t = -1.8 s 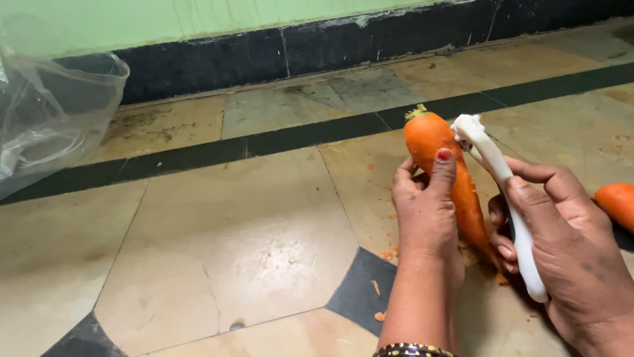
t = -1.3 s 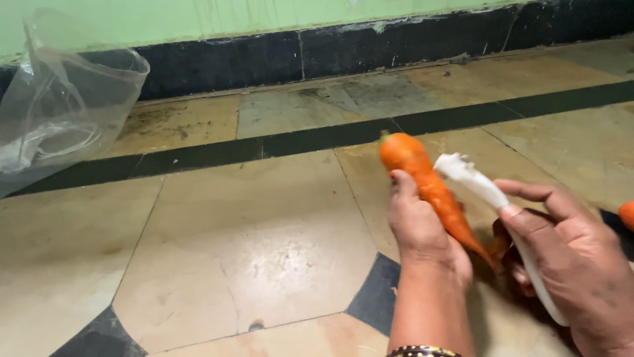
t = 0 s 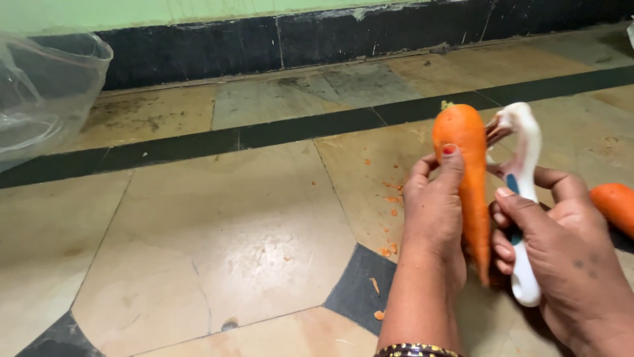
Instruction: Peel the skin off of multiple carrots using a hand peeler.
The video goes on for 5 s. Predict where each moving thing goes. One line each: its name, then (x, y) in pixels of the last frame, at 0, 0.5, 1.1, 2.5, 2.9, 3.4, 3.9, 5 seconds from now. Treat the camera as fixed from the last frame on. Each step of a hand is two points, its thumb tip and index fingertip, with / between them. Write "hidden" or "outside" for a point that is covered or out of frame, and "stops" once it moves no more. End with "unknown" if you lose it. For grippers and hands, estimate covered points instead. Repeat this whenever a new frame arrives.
orange carrot with green stem stub: (470, 178) (397, 175) (443, 176) (411, 171) (447, 185) (409, 167) (374, 175) (391, 172)
white and teal hand peeler: (521, 186) (484, 213) (502, 197) (471, 202) (499, 191) (478, 206) (449, 206) (466, 198)
left hand: (454, 143)/(463, 151) (362, 164)/(371, 153) (429, 143)/(426, 152) (390, 151)/(389, 142) (421, 149)/(415, 151) (401, 141)/(401, 140) (339, 173)/(377, 157) (367, 158)/(348, 155)
right hand: (506, 192)/(515, 176) (472, 233)/(472, 203) (483, 205)/(496, 188) (472, 206)/(465, 197) (489, 197)/(489, 184) (469, 209)/(475, 192) (454, 231)/(450, 194) (458, 219)/(457, 177)

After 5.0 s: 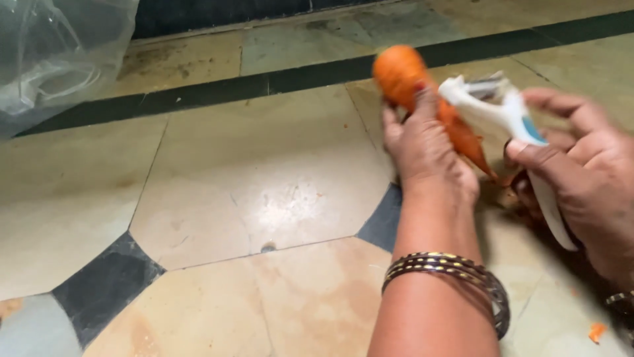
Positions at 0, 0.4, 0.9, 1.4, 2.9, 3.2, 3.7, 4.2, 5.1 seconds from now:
orange carrot with green stem stub: (438, 107) (486, 78) (424, 107) (503, 110) (481, 105) (500, 107) (495, 91) (479, 95) (495, 104)
white and teal hand peeler: (522, 132) (548, 113) (515, 151) (570, 108) (561, 124) (560, 125) (561, 130) (549, 135) (565, 131)
left hand: (412, 90)/(389, 91) (494, 66)/(460, 66) (403, 77)/(387, 81) (487, 87)/(497, 91) (446, 77)/(461, 91) (469, 77)/(478, 96) (473, 62)/(457, 73) (483, 66)/(451, 71) (498, 62)/(474, 62)
right hand: (511, 154)/(513, 111) (549, 119)/(532, 87) (533, 159)/(510, 129) (570, 120)/(569, 86) (542, 127)/(546, 109) (546, 124)/(551, 112) (535, 141)/(552, 116) (526, 144)/(545, 118) (533, 138)/(564, 108)

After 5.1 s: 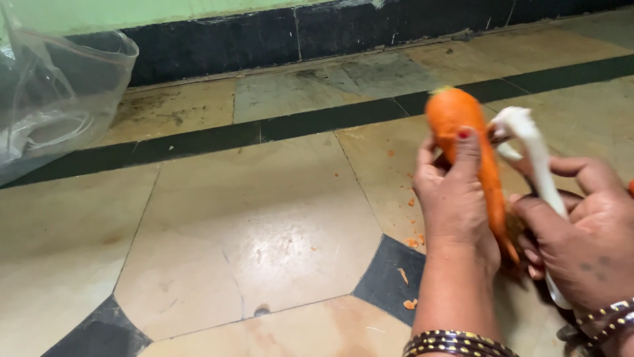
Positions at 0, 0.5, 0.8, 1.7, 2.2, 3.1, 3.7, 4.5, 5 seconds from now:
orange carrot with green stem stub: (479, 164) (511, 166) (495, 162) (450, 166) (460, 175) (481, 177) (434, 172) (438, 171) (535, 180)
white and teal hand peeler: (547, 188) (569, 174) (550, 178) (515, 195) (553, 175) (535, 183) (499, 196) (505, 200) (579, 177)
left hand: (478, 128)/(455, 123) (469, 148)/(481, 120) (468, 142)/(471, 120) (407, 154)/(408, 132) (421, 135)/(432, 131) (465, 131)/(437, 126) (416, 139)/(411, 125) (432, 134)/(403, 127) (513, 147)/(483, 132)
right hand: (519, 195)/(543, 165) (557, 172)/(558, 156) (549, 174)/(541, 169) (512, 192)/(503, 184) (549, 176)/(545, 160) (528, 184)/(520, 166) (512, 195)/(503, 182) (517, 194)/(507, 186) (574, 157)/(563, 156)

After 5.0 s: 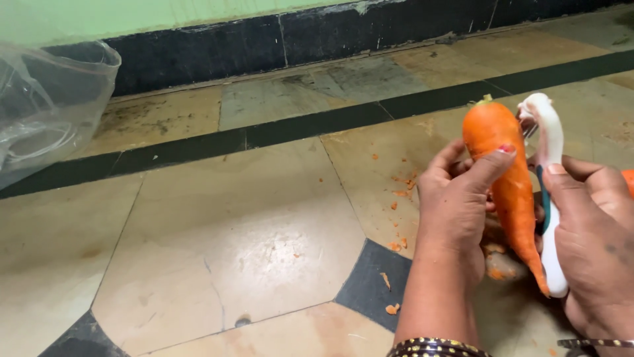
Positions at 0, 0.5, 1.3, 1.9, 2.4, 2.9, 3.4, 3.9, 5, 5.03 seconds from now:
orange carrot with green stem stub: (508, 180) (415, 175) (436, 175) (471, 173) (399, 165) (456, 169) (436, 175) (467, 172) (458, 167) (464, 167)
white and teal hand peeler: (549, 177) (481, 203) (500, 199) (530, 189) (489, 209) (522, 185) (501, 203) (522, 192) (512, 191) (520, 189)
left hand: (485, 148)/(458, 135) (396, 138)/(372, 143) (440, 143)/(403, 137) (456, 158)/(429, 135) (367, 154)/(402, 139) (457, 140)/(416, 132) (433, 146)/(413, 139) (442, 151)/(426, 133) (430, 140)/(431, 128) (441, 141)/(433, 129)
right hand: (543, 157)/(534, 156) (473, 211)/(476, 189) (488, 210)/(496, 181) (506, 206)/(524, 171) (481, 229)/(481, 190) (498, 199)/(507, 170) (490, 212)/(499, 182) (504, 189)/(517, 170) (499, 185)/(502, 181) (505, 182)/(507, 178)

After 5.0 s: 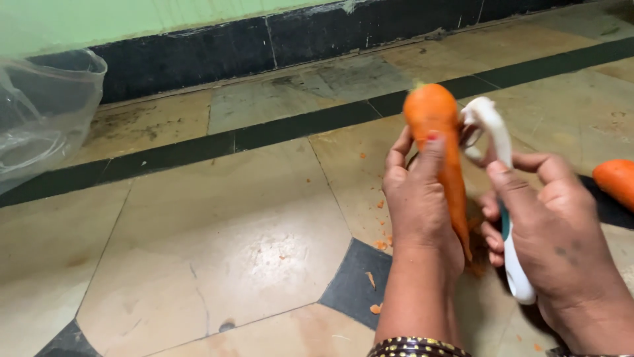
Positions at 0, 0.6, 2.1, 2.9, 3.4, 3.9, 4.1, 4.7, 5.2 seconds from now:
orange carrot with green stem stub: (446, 161) (450, 175) (432, 172) (425, 167) (383, 179) (426, 167) (415, 163) (405, 148) (523, 141)
white and teal hand peeler: (504, 180) (504, 176) (484, 192) (488, 190) (459, 207) (496, 175) (490, 179) (501, 184) (547, 211)
left hand: (421, 135)/(415, 123) (425, 146)/(414, 140) (404, 136)/(397, 132) (368, 145)/(415, 127) (344, 155)/(370, 144) (384, 144)/(401, 123) (385, 136)/(388, 112) (386, 118)/(380, 106) (530, 157)/(485, 111)
right hand: (488, 174)/(491, 170) (510, 163)/(499, 153) (485, 178)/(473, 179) (487, 181)/(474, 181) (463, 195)/(451, 188) (486, 178)/(487, 141) (476, 190)/(478, 155) (510, 194)/(524, 164) (525, 172)/(610, 73)

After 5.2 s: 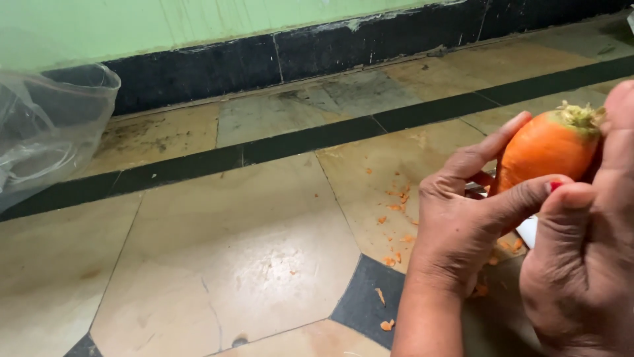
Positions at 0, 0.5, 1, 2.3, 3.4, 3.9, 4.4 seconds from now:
orange carrot with green stem stub: (540, 159) (467, 174) (468, 159) (472, 193) (471, 198) (471, 198) (476, 202)
left hand: (548, 175)/(501, 128) (434, 143)/(437, 119) (433, 143)/(427, 116) (439, 186)/(416, 178) (412, 192)/(399, 181) (424, 191)/(395, 174) (416, 176)/(406, 158)
right hand: (548, 191)/(629, 98) (514, 180)/(566, 124) (529, 191)/(555, 151) (493, 202)/(517, 145) (434, 235)/(471, 153) (501, 200)/(509, 156) (466, 232)/(464, 168)

